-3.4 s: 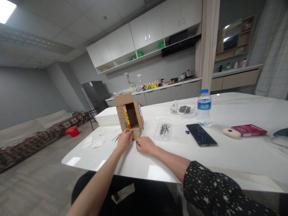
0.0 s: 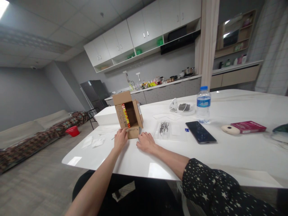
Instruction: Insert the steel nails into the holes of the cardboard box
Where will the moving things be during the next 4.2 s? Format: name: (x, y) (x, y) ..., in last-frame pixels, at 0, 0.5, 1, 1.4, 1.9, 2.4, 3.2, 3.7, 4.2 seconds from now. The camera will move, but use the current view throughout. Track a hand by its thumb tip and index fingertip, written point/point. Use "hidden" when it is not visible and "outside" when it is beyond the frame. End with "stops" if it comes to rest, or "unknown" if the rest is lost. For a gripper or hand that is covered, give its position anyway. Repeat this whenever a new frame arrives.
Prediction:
steel nail: hidden (120, 137) (120, 137) (120, 138) (121, 141) hidden hidden (122, 140) (131, 141)
left hand: (126, 133)/(128, 129) (123, 136)/(121, 135) (124, 137)/(121, 135) (122, 141)/(122, 139) (123, 143)/(123, 142) (123, 140)/(125, 138) (126, 137)/(127, 137) (125, 140)/(125, 139) (130, 143)/(131, 142)

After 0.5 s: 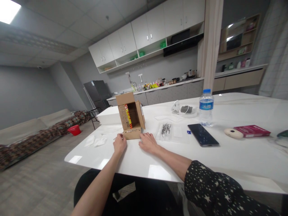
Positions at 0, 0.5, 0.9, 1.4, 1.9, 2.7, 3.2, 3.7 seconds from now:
steel nail: (122, 137) (122, 137) (122, 139) (124, 141) hidden hidden (124, 140) (133, 142)
left hand: (125, 136)/(123, 135) (126, 137)/(123, 135) (124, 141)/(124, 139) (125, 143)/(125, 142) (126, 141)/(127, 139) (128, 138)/(129, 137) (127, 140)/(128, 139) (132, 143)/(134, 143)
right hand: (138, 142)/(139, 137) (139, 142)/(140, 139) (140, 142)/(142, 138) (143, 141)/(143, 137) (136, 147)/(138, 143) stops

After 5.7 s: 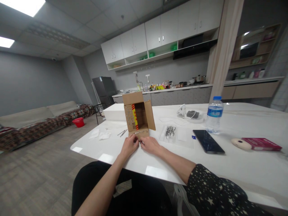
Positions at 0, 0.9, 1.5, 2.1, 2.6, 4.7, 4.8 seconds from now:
left hand: (137, 141)/(138, 141) (134, 137)/(136, 134) (134, 136)/(134, 137) (138, 139)/(139, 139) (137, 137)/(137, 134) stops

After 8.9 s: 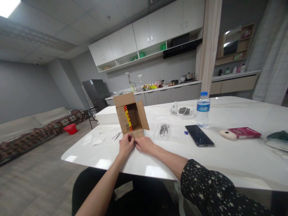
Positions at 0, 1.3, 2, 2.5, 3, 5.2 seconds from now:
steel nail: (132, 137) (132, 131) (133, 136) (134, 137) (133, 134) (136, 136)
left hand: (132, 138)/(132, 139) (132, 131)/(132, 131) (133, 137)/(134, 135) (134, 138)/(135, 138) (134, 136)/(134, 132) (134, 139)/(137, 138)

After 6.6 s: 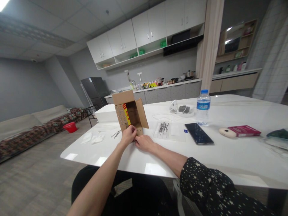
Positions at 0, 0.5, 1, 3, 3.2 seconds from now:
left hand: (135, 130)/(135, 130) (132, 130)/(131, 131) (131, 132)/(130, 131) (134, 135)/(136, 135) (132, 136)/(133, 136)

